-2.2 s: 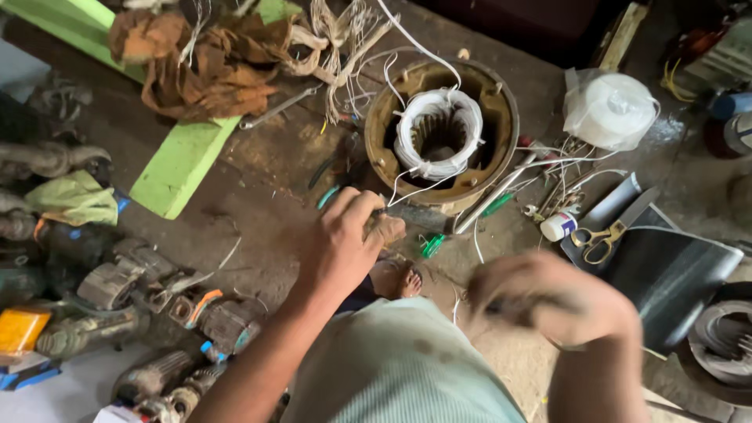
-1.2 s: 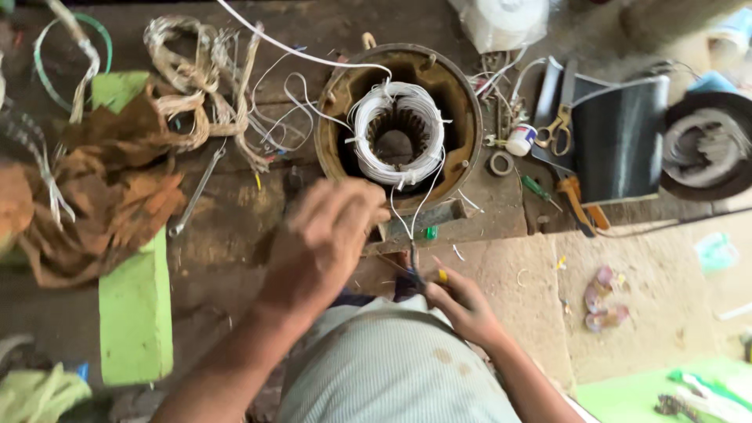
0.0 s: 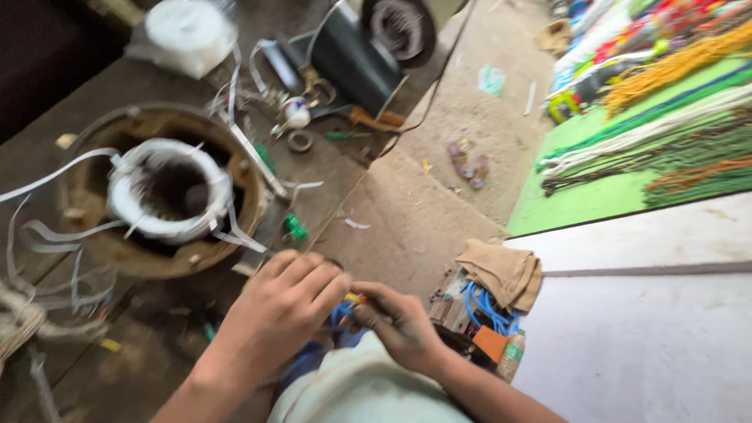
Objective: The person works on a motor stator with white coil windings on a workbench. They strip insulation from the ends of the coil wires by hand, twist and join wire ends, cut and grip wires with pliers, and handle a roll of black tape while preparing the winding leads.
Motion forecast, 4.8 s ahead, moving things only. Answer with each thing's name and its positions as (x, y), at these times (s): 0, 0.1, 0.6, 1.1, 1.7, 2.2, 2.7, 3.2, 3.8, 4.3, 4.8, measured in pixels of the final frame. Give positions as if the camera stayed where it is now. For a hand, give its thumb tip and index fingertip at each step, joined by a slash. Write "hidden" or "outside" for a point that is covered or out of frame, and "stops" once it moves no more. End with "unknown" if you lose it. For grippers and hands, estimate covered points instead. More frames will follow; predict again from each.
black cable with coloured wire ends: (347, 303) (343, 303) (330, 258) (326, 261) (317, 266) (311, 281) (311, 279) (307, 279) (312, 281) (313, 279) (308, 285)
white coil lead wire: (47, 235) (47, 235) (71, 209) (48, 321) (282, 277) (306, 282) (295, 289) (307, 312) (312, 293) (312, 290) (288, 277)
left hand: (326, 304)/(345, 277) (328, 303)/(339, 286) (92, 215)/(52, 189) (100, 267)/(96, 252) (213, 236)/(243, 227) (231, 252)/(261, 241) (270, 272)/(253, 266) (249, 264)/(256, 263) (247, 268)/(255, 263) (250, 267)/(259, 259) (278, 301)/(289, 297)
right hand: (360, 309)/(350, 289) (354, 309)/(344, 290) (363, 289)/(356, 282) (361, 293)/(353, 285) (358, 297)/(347, 295) (354, 306)/(327, 308) (346, 298)/(318, 299) (333, 306)/(320, 295) (344, 300)/(305, 306) (333, 307)/(327, 300) (329, 314)/(326, 309)

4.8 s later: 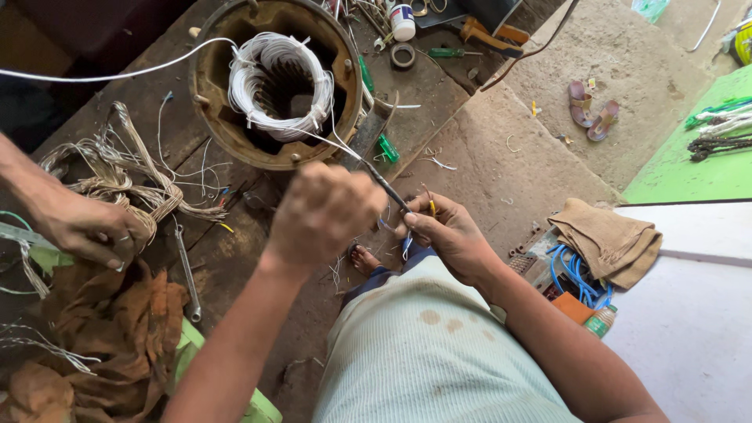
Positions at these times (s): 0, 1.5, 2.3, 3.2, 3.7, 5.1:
black cable with coloured wire ends: (392, 194) (373, 171) (362, 172) stops
white coil lead wire: (376, 179) (326, 177) (216, 208) (233, 227) stops
curled dark plastic sheet: (484, 12) (484, 12) (484, 12) (484, 12) (484, 12) outside
left hand: (366, 190)/(377, 186) (402, 204)/(408, 185) (225, 226)/(218, 228) (249, 304)/(224, 309) (243, 239)/(218, 239) (301, 281)/(277, 283)
right hand: (411, 218)/(408, 213) (419, 203)/(413, 184) (484, 101)/(473, 96) (457, 161)/(442, 151) (454, 110)/(457, 84) (418, 7)/outside

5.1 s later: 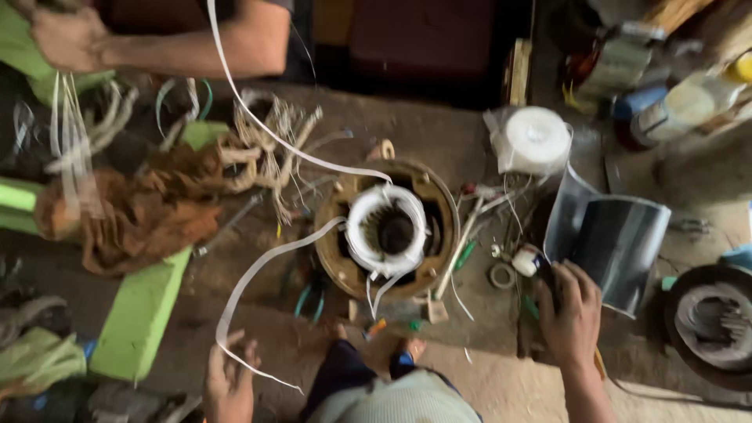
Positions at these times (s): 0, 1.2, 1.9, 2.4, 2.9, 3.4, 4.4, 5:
brown rag: (129, 211) (127, 206) (135, 230) (143, 235) stops
left hand: (254, 338)/(243, 318) (154, 204)/(157, 188) (189, 288)/(178, 267) (265, 367)/(260, 346) (268, 401)/(261, 384) (229, 328)/(224, 305) (324, 204)/(316, 202) (325, 226)/(309, 207)
right hand: (539, 283)/(555, 263) (379, 379)/(390, 376) (360, 384)/(373, 379) (370, 399)/(377, 391) (387, 400)/(389, 391) (430, 378)/(427, 363) outside outside

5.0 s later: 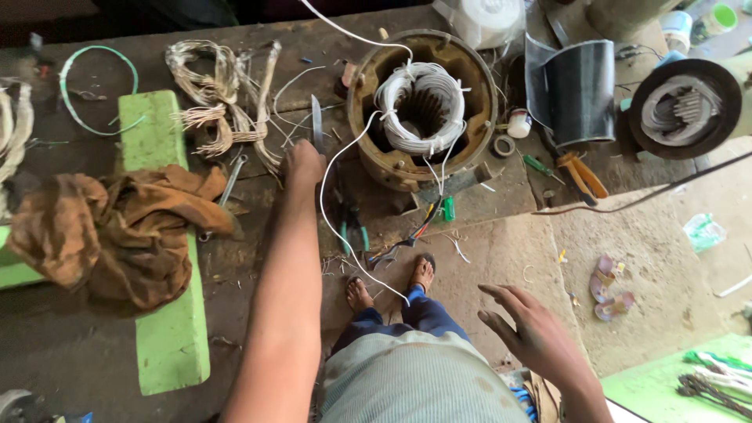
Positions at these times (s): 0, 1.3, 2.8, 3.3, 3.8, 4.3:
white coil lead wire: (323, 200) (396, 187) (483, 174) (501, 221) (490, 224) (491, 226)
small steel knife: (317, 132) (477, 259) (477, 173) (504, 217) outside (498, 202)
left hand: (333, 147)/(307, 136) (470, 188)/(465, 175) (472, 172)/(465, 164) (496, 224)/(485, 227) (488, 226)/(468, 237) (498, 227)/(482, 220)
right hand: (484, 316)/(483, 289) (493, 274)/(462, 260) (485, 192)/(456, 162) (526, 236)/(492, 215) outside (493, 242)/(481, 182)

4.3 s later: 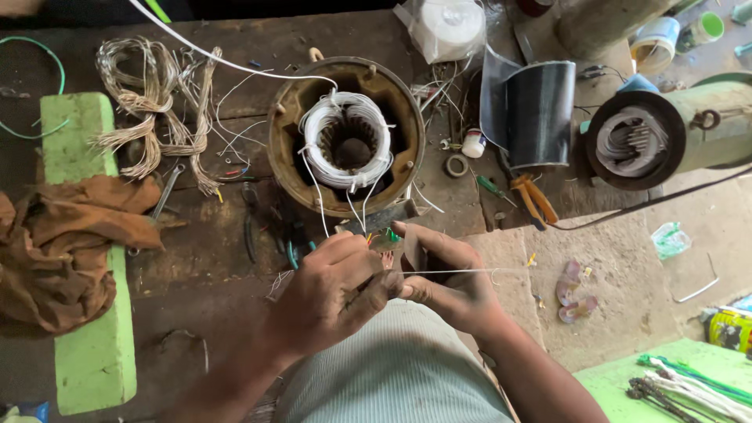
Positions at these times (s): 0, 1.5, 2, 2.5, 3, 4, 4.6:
white coil lead wire: (405, 273) (396, 279) (393, 272) (349, 274) (381, 271) (392, 277) (377, 284)
small steel knife: (411, 250) (528, 236) (407, 266) (538, 274) (396, 269) hidden (397, 299)
left hand: (394, 288)/(385, 275) (379, 288)/(357, 292) (375, 270)/(368, 278) (351, 273)/(331, 275) (364, 276)/(366, 275) (380, 287)/(364, 285) (385, 313)/(375, 296)
right hand: (400, 294)/(398, 227) (521, 252)/(508, 230) (427, 290)/(392, 265) (539, 273)/(516, 236) (412, 296)/(381, 261) (420, 294)/(411, 242) (396, 323)/(385, 281)

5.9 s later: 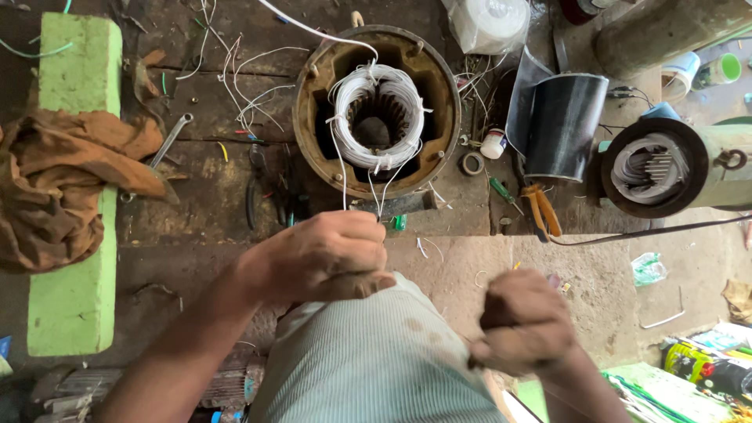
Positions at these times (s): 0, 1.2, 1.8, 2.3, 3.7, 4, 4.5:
white coil lead wire: (347, 211) (410, 266) (413, 277) (424, 275) (424, 271) (421, 276) (412, 269)
left hand: (397, 293)/(350, 282) (406, 270)/(378, 265) (400, 277)/(386, 276) (417, 285)/(392, 277) (410, 277)/(396, 269) (416, 282)/(395, 277) (412, 279)/(388, 275)
right hand: (473, 356)/(478, 347) (443, 323)/(426, 268) (449, 310)/(427, 273) (450, 313)/(425, 266) (456, 304)/(427, 259) (454, 310)/(429, 278) (460, 305)/(441, 271)

